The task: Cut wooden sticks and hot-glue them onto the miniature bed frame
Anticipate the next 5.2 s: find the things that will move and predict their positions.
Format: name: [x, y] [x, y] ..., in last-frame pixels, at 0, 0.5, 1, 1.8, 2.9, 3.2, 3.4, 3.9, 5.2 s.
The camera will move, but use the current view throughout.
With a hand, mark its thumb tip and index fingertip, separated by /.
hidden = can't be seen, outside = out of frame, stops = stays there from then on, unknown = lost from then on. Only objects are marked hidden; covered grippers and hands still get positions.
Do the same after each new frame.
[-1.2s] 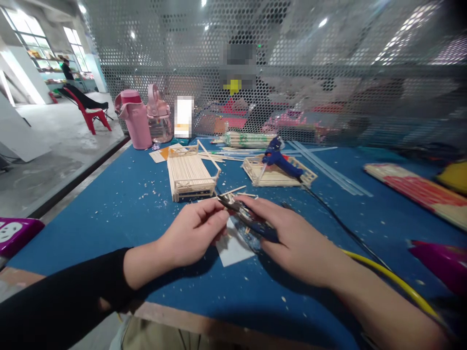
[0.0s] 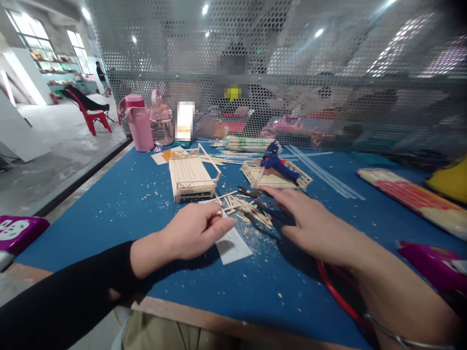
dark blue-handled cutting pliers: [263, 204] [258, 214] [251, 215] [255, 200] [220, 221] [222, 217] [228, 212] [253, 203] [240, 218]
short wooden stick: [221, 214] [209, 208] hidden hidden hidden hidden hidden hidden hidden
short wooden stick: hidden hidden hidden hidden hidden hidden hidden [209, 197] [216, 207]
left hand: [230, 221]/[211, 230] [218, 213]/[216, 217] [216, 220]/[223, 223] [227, 250]/[220, 254] [228, 255]/[225, 266] [225, 256]/[221, 267] [222, 254]/[220, 265] [212, 205]/[219, 210] [222, 208]/[222, 228]
right hand: [281, 219]/[255, 185] [280, 223]/[259, 184] [276, 225]/[253, 183] [244, 216]/[242, 202] [228, 232]/[220, 220] [230, 228]/[226, 222] [236, 224]/[228, 214] [251, 214]/[238, 189] [248, 232]/[222, 203]

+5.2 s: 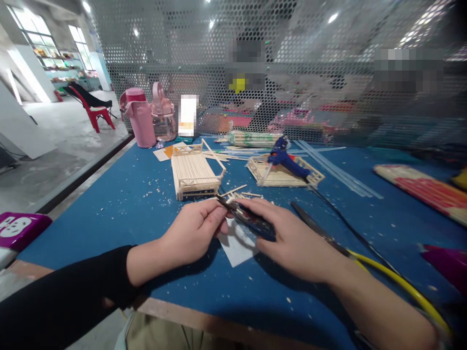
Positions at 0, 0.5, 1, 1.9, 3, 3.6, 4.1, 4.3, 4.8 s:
dark blue-handled cutting pliers: [247, 218] [247, 218] [248, 219] [248, 213] [254, 220] [255, 225] [256, 225] [254, 225] [245, 229]
short wooden stick: [221, 206] [223, 207] [222, 208] [215, 202] [217, 201] [223, 212] [227, 210] [228, 214] hidden
left hand: [227, 207]/[227, 229] [230, 209]/[232, 228] [230, 212]/[231, 232] [217, 210]/[215, 223] [222, 204]/[219, 221] [230, 217]/[221, 240] [233, 212]/[229, 232] [232, 217]/[225, 239] [235, 215]/[222, 248]
right hand: [255, 232]/[227, 202] [258, 232]/[230, 203] [254, 231]/[233, 202] [260, 226]/[239, 203] [278, 231]/[251, 198] [273, 241]/[234, 209] [270, 240]/[228, 215] [268, 240]/[229, 210] [255, 243]/[225, 220]

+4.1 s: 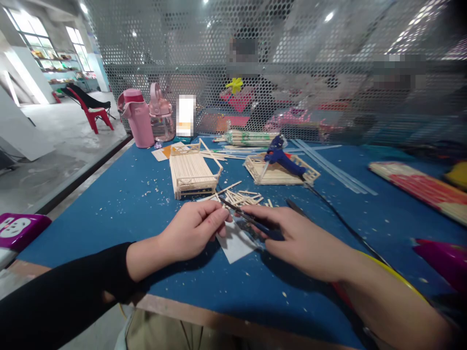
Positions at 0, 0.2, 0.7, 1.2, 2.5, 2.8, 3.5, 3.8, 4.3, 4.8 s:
dark blue-handled cutting pliers: [252, 222] [250, 222] [242, 227] [239, 223] [302, 182] [297, 182] [312, 178] [318, 176] [316, 176] [320, 173]
left hand: [229, 210]/[226, 229] [228, 214]/[222, 236] [232, 213]/[219, 245] [229, 213]/[209, 245] [192, 205]/[194, 207] [221, 208]/[218, 217] [241, 206]/[241, 209] [264, 208]/[261, 214] [271, 201]/[268, 205] [259, 196]/[261, 198]
right hand: [266, 236]/[225, 213] [264, 236]/[226, 208] [251, 240]/[223, 218] [250, 234]/[229, 208] [283, 197]/[277, 169] [282, 199]/[278, 169] unknown

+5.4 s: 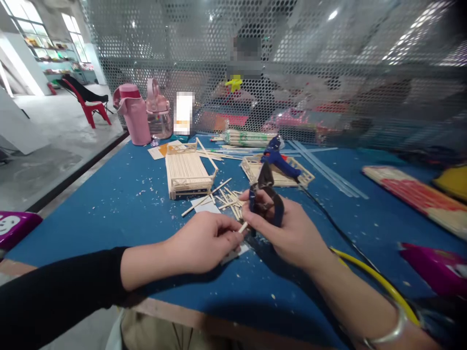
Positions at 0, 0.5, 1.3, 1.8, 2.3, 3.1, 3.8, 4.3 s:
dark blue-handled cutting pliers: [266, 197] [244, 216] [239, 220] [233, 219] [243, 212] [245, 209] [248, 207] [243, 214]
short wooden stick: [243, 227] [217, 202] hidden hidden [212, 204] [205, 199] [203, 188] [213, 199]
left hand: [243, 234]/[243, 247] [221, 206]/[222, 214] [227, 213]/[225, 223] [220, 209]/[206, 233] [213, 205]/[207, 222] [201, 199]/[194, 217] [199, 193]/[206, 201] [218, 202]/[222, 213]
right hand: [244, 210]/[240, 200] [253, 228]/[231, 196] [244, 230]/[224, 205] [238, 230]/[224, 204] [247, 227]/[227, 202] [255, 220]/[235, 197] [259, 222]/[239, 193] [247, 228]/[227, 195]

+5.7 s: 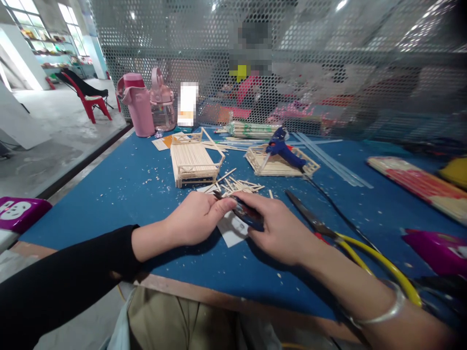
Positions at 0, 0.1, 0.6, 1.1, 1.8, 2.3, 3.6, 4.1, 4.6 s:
dark blue-handled cutting pliers: [244, 212] [243, 211] [244, 205] [246, 210] [275, 179] [275, 192] [277, 196] stops
red and yellow-handled scissors: [331, 235] [331, 235] [331, 235] [331, 235] [331, 235] [331, 235] hidden hidden [326, 175]
left hand: [236, 199]/[209, 223] [235, 199]/[207, 221] [233, 193]/[212, 223] [205, 160]/[198, 186] [214, 190]/[216, 199] [202, 217]/[201, 219] [207, 208]/[211, 210] [206, 207]/[205, 213] [212, 207]/[214, 211]
right hand: [249, 223]/[225, 200] [246, 222]/[226, 197] [250, 217]/[231, 190] [269, 220]/[240, 194] [262, 189]/[265, 174] [262, 194]/[277, 188] unknown

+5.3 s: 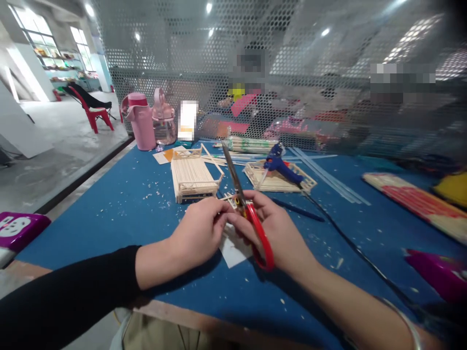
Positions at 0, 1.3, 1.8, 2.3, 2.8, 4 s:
red and yellow-handled scissors: [244, 207] [254, 224] [250, 226] [252, 227] [251, 228] [272, 210]
tiny wooden stick piece: hidden [224, 197] [226, 206] [229, 208] hidden [238, 225]
left hand: [224, 212]/[232, 217] [225, 199]/[229, 202] [233, 206]/[237, 213] [234, 207]/[235, 214] [235, 208]/[235, 213] [234, 224]/[242, 227]
right hand: [223, 215]/[236, 198] [236, 240]/[235, 207] [231, 240]/[232, 210] [232, 238]/[233, 215] [230, 247]/[234, 210] [242, 217]/[247, 206]

